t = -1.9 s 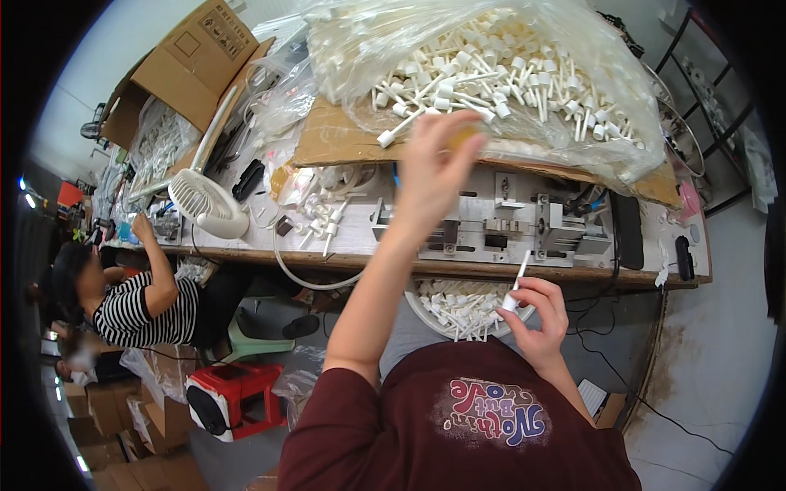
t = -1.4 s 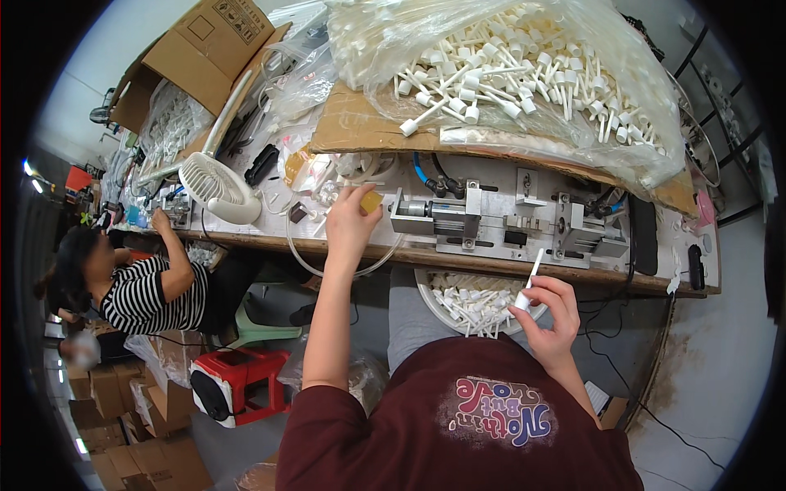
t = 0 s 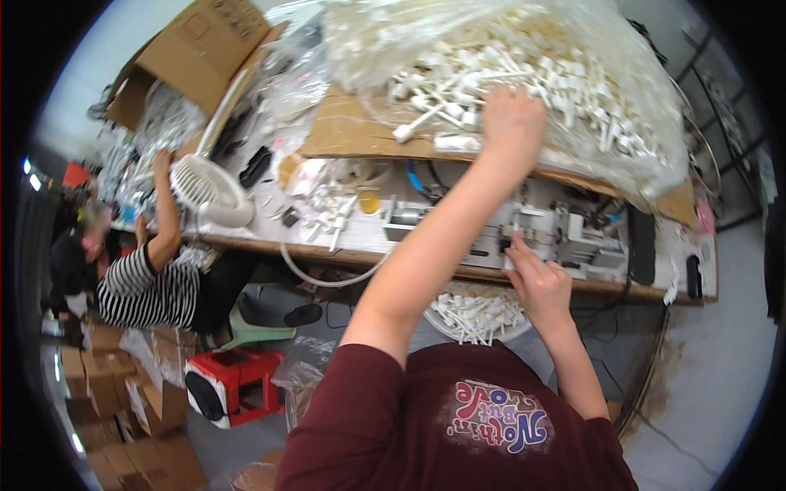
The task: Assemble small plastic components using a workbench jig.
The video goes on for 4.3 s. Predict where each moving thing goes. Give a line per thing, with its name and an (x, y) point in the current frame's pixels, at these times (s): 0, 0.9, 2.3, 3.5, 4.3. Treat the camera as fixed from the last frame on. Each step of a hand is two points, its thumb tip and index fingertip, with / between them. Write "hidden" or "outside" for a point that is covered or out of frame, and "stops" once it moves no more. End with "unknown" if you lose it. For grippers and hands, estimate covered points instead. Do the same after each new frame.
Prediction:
white plastic cap with stem: (516, 231) (518, 254) hidden hidden hidden
white plastic cap with stem: hidden (555, 131) (513, 191) (532, 216) (526, 265)
left hand: (537, 127)/(527, 113) (561, 150)/(554, 132) (518, 239)/(511, 218) (521, 260)/(531, 240) (514, 297)/(515, 266)
right hand: (510, 274)/(512, 254) (515, 269)/(519, 254) outside outside (522, 299)/(528, 269)

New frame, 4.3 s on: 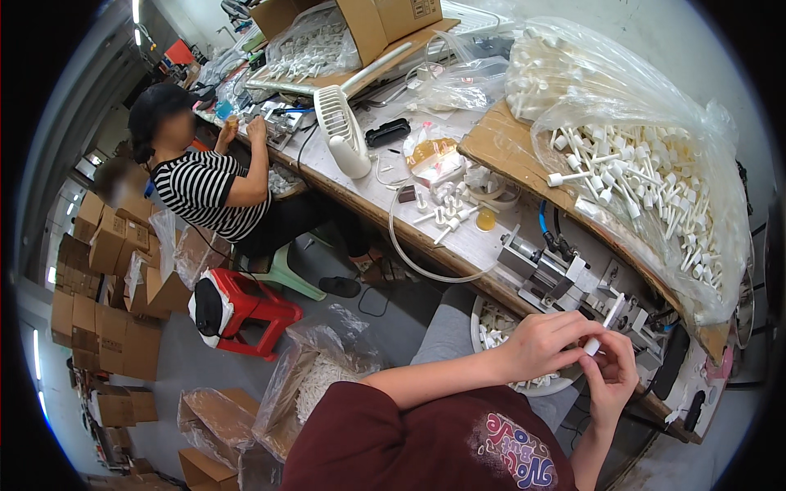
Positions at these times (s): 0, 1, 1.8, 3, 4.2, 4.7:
white plastic cap with stem: (601, 331) (593, 298) (586, 358) hidden hidden hidden
white plastic cap with stem: hidden hidden hidden (673, 227) (614, 325) (589, 300)
left hand: (580, 353)/(597, 327) (571, 332)/(580, 322) (590, 307)/(597, 279) (583, 334)/(597, 315) (587, 323)/(596, 309) (656, 249)/(655, 228)
right hand: (582, 358)/(599, 336) (592, 363)/(597, 355) (610, 183)/(617, 147) (663, 227)/(668, 221) (599, 344)/(615, 334) (571, 334)/(580, 326)

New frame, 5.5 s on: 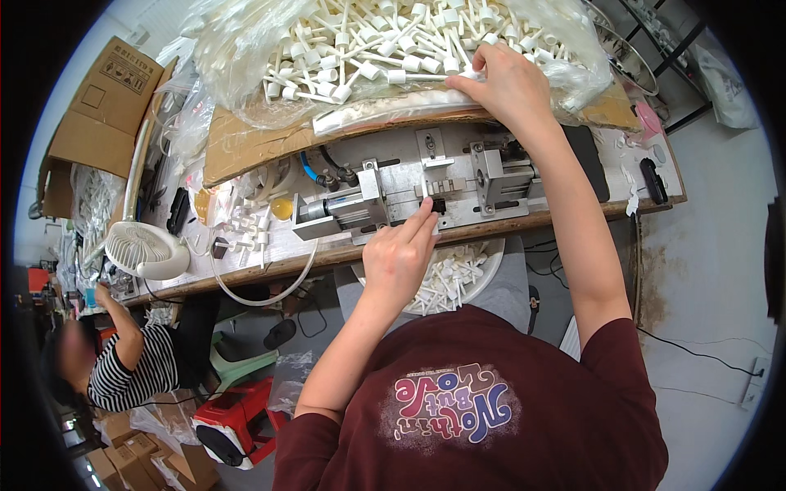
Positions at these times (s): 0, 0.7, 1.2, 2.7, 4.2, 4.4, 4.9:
white plastic cap with stem: (425, 191) (432, 209) hidden hidden hidden hidden hidden
white plastic cap with stem: (450, 77) (453, 195) (429, 183) hidden hidden hidden hidden
white plastic cap with stem: hidden (413, 78) (427, 84) (430, 187) hidden hidden hidden
white plastic cap with stem: hidden hidden hidden hidden (438, 219) (429, 187) (432, 197)
white plastic cap with stem: hidden hidden hidden hidden (451, 85) (444, 86) (472, 155)
left hand: (434, 238)/(434, 217) (424, 176)/(413, 164) (415, 83)/(417, 72) (439, 232)/(438, 212) (431, 243)/(433, 222) (434, 230)/(436, 215) (438, 217)/(429, 197)
right hand: (456, 77)/(479, 65) (463, 224)/(460, 207) (442, 227)/(442, 218) (414, 89)/(433, 71) (470, 84)/(469, 72) (465, 87)/(463, 74) (464, 194)/(465, 164)

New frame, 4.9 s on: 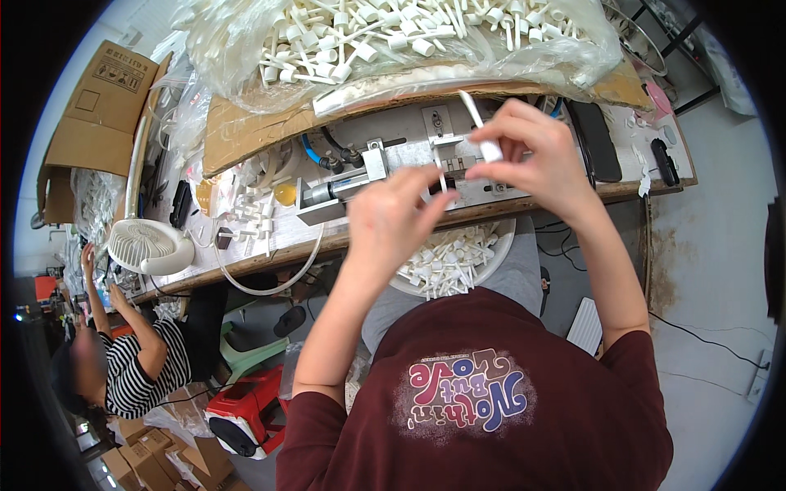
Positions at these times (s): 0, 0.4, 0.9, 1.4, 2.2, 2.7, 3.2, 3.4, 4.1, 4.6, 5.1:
small cup of yellow liquid: (285, 194) (285, 194) (285, 194) (285, 194) (285, 194) (202, 256) (127, 333) (120, 437) (133, 472) (108, 446) (260, 234)
white plastic cap with stem: (481, 131) (448, 192) (436, 164) hidden hidden hidden hidden hidden hidden hidden hidden
white plastic cap with stem: hidden hidden (418, 31) (427, 157) hidden hidden hidden hidden hidden hidden hidden
white plastic cap with stem: hidden hidden hidden (445, 39) (417, 173) (457, 196) (427, 193) (404, 209) (398, 235) (417, 216) (449, 224)
left hand: (448, 196)/(438, 176) (403, 40)/(398, 18) (424, 42)/(413, 28) (441, 200)/(435, 174) (389, 230)/(348, 213) (309, 180)/(302, 176) (127, 318)/(120, 307) (119, 442)/(117, 435) (133, 479)/(132, 471) (107, 453)/(102, 439) (276, 231)/(255, 220)
right hand: (474, 172)/(474, 140) (452, 222)/(448, 200) (450, 210)/(444, 194) (451, 46)/(443, 31) (409, 195)/(395, 178) (445, 204)/(439, 184) (421, 210)/(415, 195) (401, 228)/(387, 210) (387, 241)/(377, 228) (407, 223)/(401, 205) (442, 242)/(433, 223)

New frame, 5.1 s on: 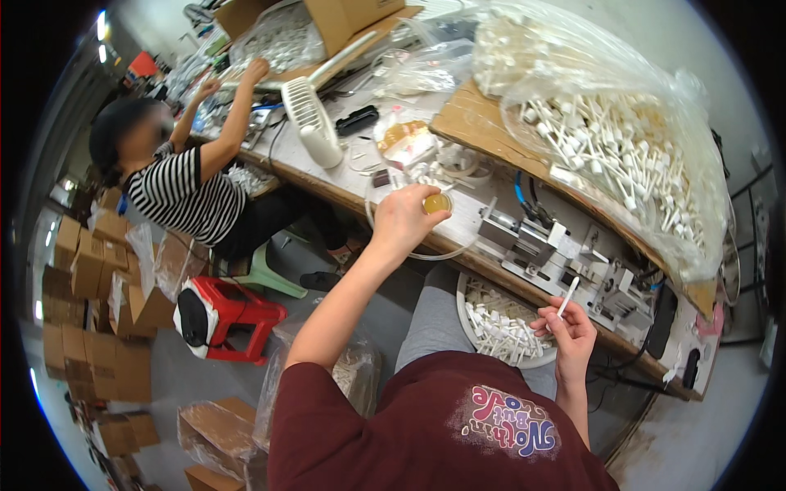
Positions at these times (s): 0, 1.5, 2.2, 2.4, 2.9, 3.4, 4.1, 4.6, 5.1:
small cup of yellow liquid: (436, 205) (458, 205) stops
white plastic cap with stem: (562, 307) (550, 288) (542, 273) (538, 273) (575, 281) (581, 281) (573, 266) (579, 268) (562, 328)
white plastic cap with stem: hidden hidden hidden hidden hidden hidden (628, 197) (640, 205) (640, 217)
left hand: (447, 214)/(436, 192) (105, 237)/(106, 226) (115, 241)/(127, 226) (118, 231)/(126, 222) (555, 308)/(563, 286) (561, 309)/(582, 294) (554, 296)/(565, 286) (559, 301)/(561, 294) (548, 343)/(557, 332)
right hand: (551, 315)/(551, 299) (550, 285)/(545, 273) (538, 284)/(531, 272) (533, 277)/(529, 268) (584, 275)/(576, 265) (614, 288)/(614, 272) (622, 197)/(624, 191) (644, 220)/(644, 207) (647, 237)/(644, 214)

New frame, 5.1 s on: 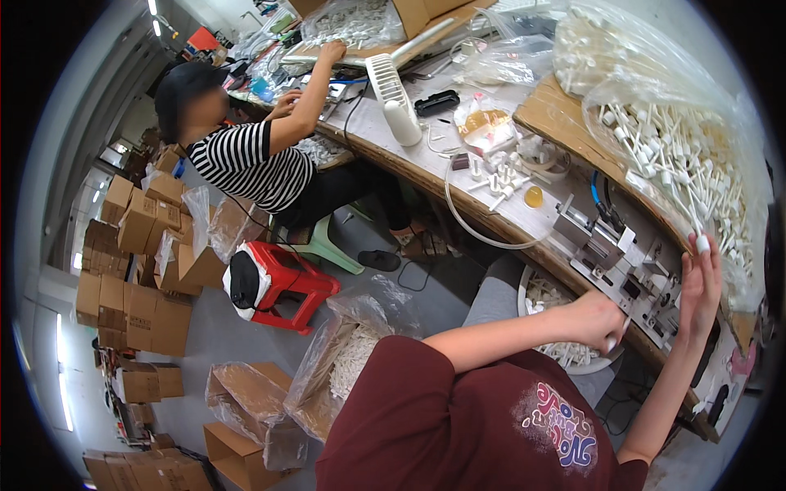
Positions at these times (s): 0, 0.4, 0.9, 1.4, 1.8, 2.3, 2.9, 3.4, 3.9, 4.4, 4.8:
white plastic cap with stem: (700, 234) (633, 273) (617, 264) (624, 236) (626, 238) (645, 291) (637, 275) (636, 274) (623, 314) hidden hidden
white plastic cap with stem: hidden hidden hidden hidden hidden hidden hidden (691, 206) (632, 280) (638, 276) (638, 273)
white plastic cap with stem: hidden hidden hidden hidden hidden hidden hidden hidden hidden (685, 212) (693, 226)
left hand: (600, 349)/(610, 340) (578, 343)/(600, 315) (153, 253)/(160, 225) (125, 266)/(141, 234) (117, 260)/(129, 220) (656, 158)/(664, 138) (666, 181)/(667, 170) (685, 218)/(697, 202) (616, 299)/(633, 287) (613, 304)/(624, 296) (615, 305)/(624, 294)
right hand: (705, 256)/(704, 233) (635, 294)/(638, 271) (629, 281)/(628, 260) (631, 252)/(630, 232) (632, 253)/(635, 237) (634, 311)/(647, 300) (623, 315)/(627, 305) (622, 313)/(625, 304) (623, 323)/(634, 313) (692, 229)/(692, 224) (694, 243)/(696, 228)

